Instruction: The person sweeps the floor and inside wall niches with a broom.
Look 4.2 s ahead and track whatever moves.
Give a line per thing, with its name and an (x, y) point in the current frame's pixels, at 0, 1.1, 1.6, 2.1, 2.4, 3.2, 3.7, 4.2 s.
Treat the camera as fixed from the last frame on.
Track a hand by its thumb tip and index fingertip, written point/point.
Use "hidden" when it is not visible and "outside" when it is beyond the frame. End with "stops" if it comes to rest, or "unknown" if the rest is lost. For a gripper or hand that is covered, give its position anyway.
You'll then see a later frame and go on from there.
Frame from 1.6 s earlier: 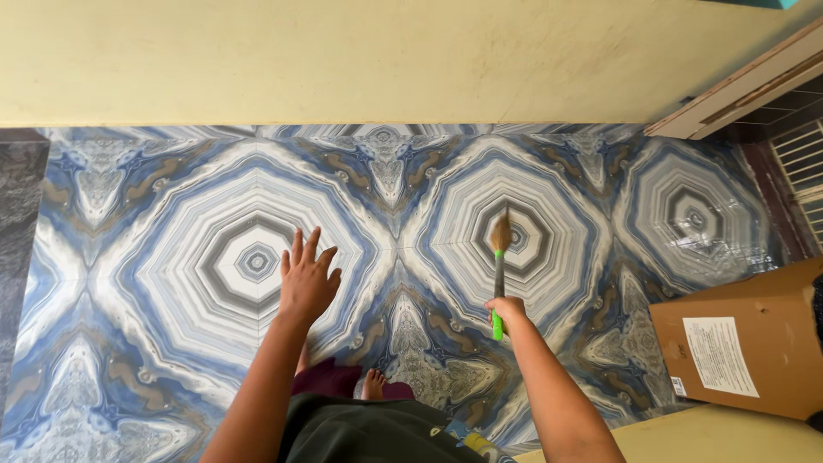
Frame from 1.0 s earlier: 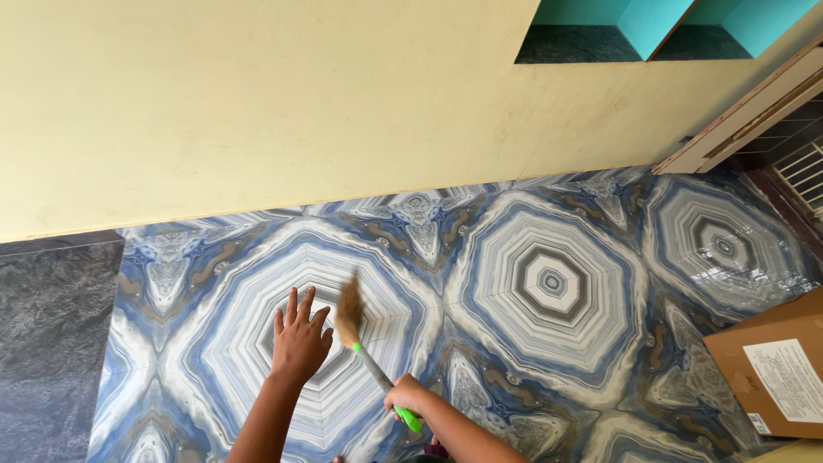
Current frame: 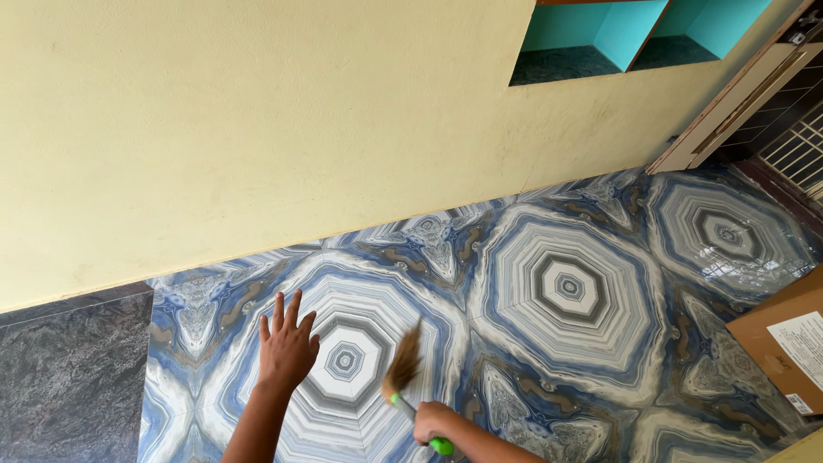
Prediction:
grass broom with green and silver handle: (399, 401) (400, 374) (340, 295) (449, 185) (541, 152) (685, 84) (573, 102) (625, 114)
left hand: (315, 337)/(311, 312) (331, 350)/(328, 327) (349, 313)/(328, 316) (463, 234)/(461, 237) (549, 223)/(547, 223) (570, 181)/(560, 177) (549, 144)/(539, 146) (582, 144)/(573, 142)
right hand: (424, 444)/(427, 428) (426, 416)/(433, 405) (370, 363)/(371, 355) (491, 331)/(488, 286) (568, 311)/(561, 274) (646, 173)/(668, 154) (585, 193)/(601, 169) (615, 184)/(625, 170)

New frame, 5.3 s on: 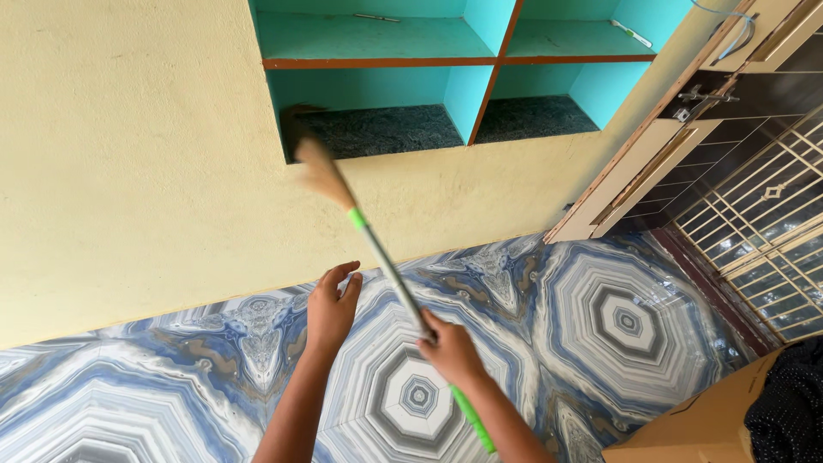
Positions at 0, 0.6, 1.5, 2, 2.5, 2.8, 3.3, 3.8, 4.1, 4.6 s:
grass broom with green and silver handle: (374, 246) (361, 246) (365, 255) (442, 235) (514, 230) (573, 255) (536, 243) (622, 214) (631, 196) (552, 191)
left hand: (357, 276)/(354, 266) (346, 278)/(339, 265) (342, 275)/(337, 257) (345, 276)/(341, 261) (364, 279)/(358, 265) (376, 283)/(371, 269) (434, 291)/(431, 278) (531, 259)/(530, 246) (546, 226)/(545, 214) (540, 197)/(537, 186)
right hand: (419, 345)/(422, 309) (401, 343)/(405, 305) (424, 344)/(415, 313) (450, 323)/(453, 291) (545, 314)/(535, 294) (558, 319)/(557, 311) (551, 349)/(557, 313) (620, 334)/(636, 299) (623, 276)/(642, 254) (592, 260)/(582, 237)

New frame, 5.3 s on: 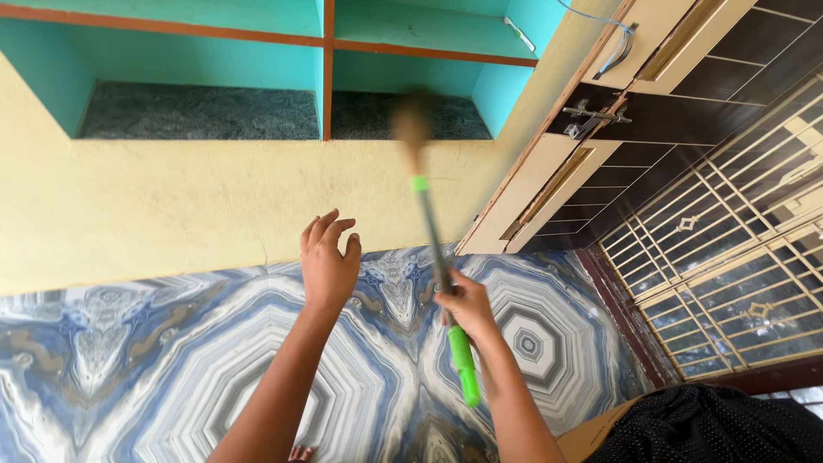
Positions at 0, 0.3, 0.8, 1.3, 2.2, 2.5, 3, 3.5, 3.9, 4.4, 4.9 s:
grass broom with green and silver handle: (428, 215) (452, 223) (472, 249) (376, 232) (318, 204) (428, 220) (517, 197) (467, 191) (479, 195) (462, 206) (472, 221)
left hand: (353, 238)/(351, 224) (362, 264)/(359, 250) (369, 272)/(369, 258) (375, 257)/(350, 246) (354, 223)/(326, 218) (455, 262)/(428, 251) (427, 266)/(404, 244) (385, 262)/(359, 240) (364, 267)/(338, 247) (353, 264)/(329, 247) (346, 278)/(323, 262)
right hand: (435, 298)/(443, 267) (479, 304)/(476, 277) (467, 316)/(468, 293) (520, 387)/(474, 325) (421, 395)/(399, 397) (444, 340)/(443, 317) (489, 293)/(516, 246) (503, 280)/(484, 243) (464, 275)/(475, 242) (478, 292)/(474, 256) (455, 298)/(461, 275)

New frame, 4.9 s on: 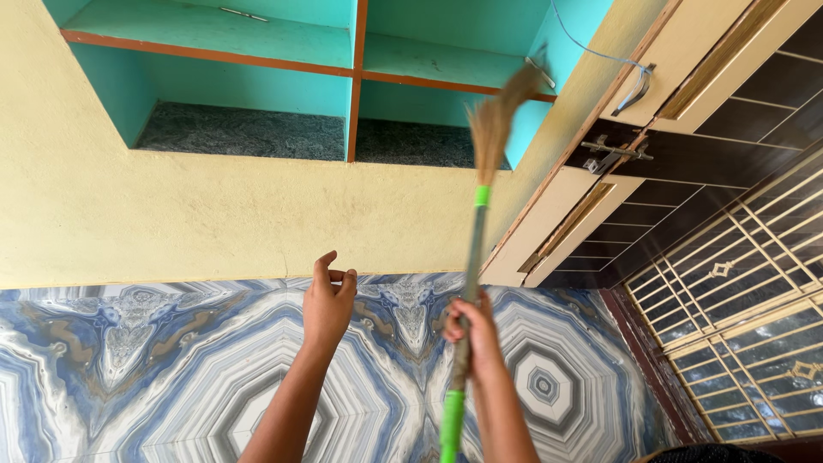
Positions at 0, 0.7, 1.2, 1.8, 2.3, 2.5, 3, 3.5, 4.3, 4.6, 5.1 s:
grass broom with green and silver handle: (477, 229) (412, 260) (397, 243) (501, 242) (415, 254) (473, 253) (377, 295) (244, 222) (276, 213) (245, 231) (61, 229)
left hand: (351, 273)/(332, 256) (361, 281)/(351, 267) (355, 279)/(348, 269) (337, 284)/(333, 278) (362, 286)/(356, 277) (353, 295)/(347, 288) (307, 307)/(302, 300) (187, 272)/(185, 262) (132, 273)/(136, 262) (132, 273)/(136, 265) (65, 248)/(81, 226)
right hand: (455, 302)/(464, 281) (387, 346)/(391, 336) (385, 326)/(391, 319) (478, 266)/(477, 270) (425, 311)/(424, 305) (467, 294)/(467, 300) (380, 329)/(385, 334) (290, 296)/(286, 273) (288, 275)/(292, 257) (242, 303)/(252, 283) (133, 352)/(142, 298)

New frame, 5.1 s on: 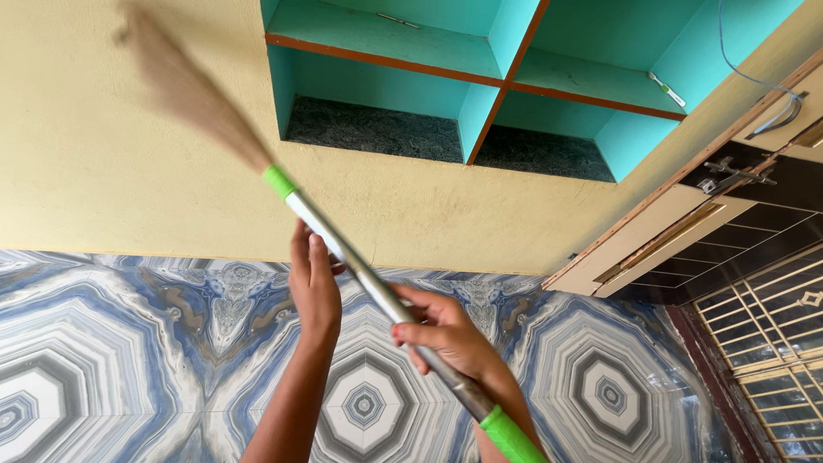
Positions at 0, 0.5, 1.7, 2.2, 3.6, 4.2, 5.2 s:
grass broom with green and silver handle: (318, 224) (500, 197) (404, 188) (460, 199) (312, 151) (367, 153) (391, 193)
left hand: (314, 240)/(306, 219) (344, 245)/(352, 229) (319, 258)/(322, 245) (407, 288)/(414, 293) (361, 244)/(329, 223) (359, 254)/(342, 226) (356, 269)/(340, 254)
right hand: (395, 337)/(379, 289) (495, 267)/(494, 238) (462, 271)/(446, 241) (442, 267)/(451, 244) (496, 280)/(485, 270) (513, 272)/(520, 252) (424, 317)/(421, 289)

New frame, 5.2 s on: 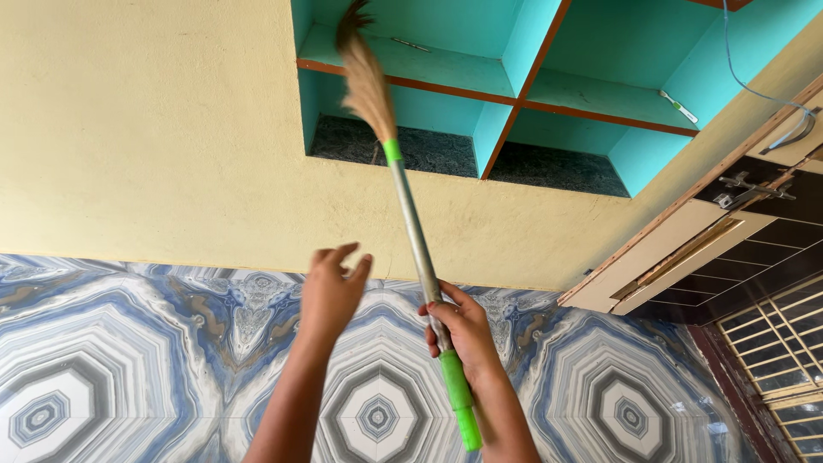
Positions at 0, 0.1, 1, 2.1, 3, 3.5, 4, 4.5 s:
grass broom with green and silver handle: (404, 190) (434, 187) (444, 250) (465, 302) (445, 352) (436, 390) (480, 427) (423, 361)
left hand: (369, 257)/(355, 245) (338, 246)/(326, 234) (357, 248)/(352, 239) (414, 275)/(411, 269) (405, 294)/(399, 287) (400, 309)/(392, 303) (387, 323)/(377, 299) (373, 344)/(374, 323)
right hand: (431, 304)/(429, 281) (445, 303)/(446, 280) (468, 368)/(477, 369) (489, 418)/(493, 417) outside (444, 452)/(452, 461) (458, 457)/(460, 458) (452, 411)/(450, 407)

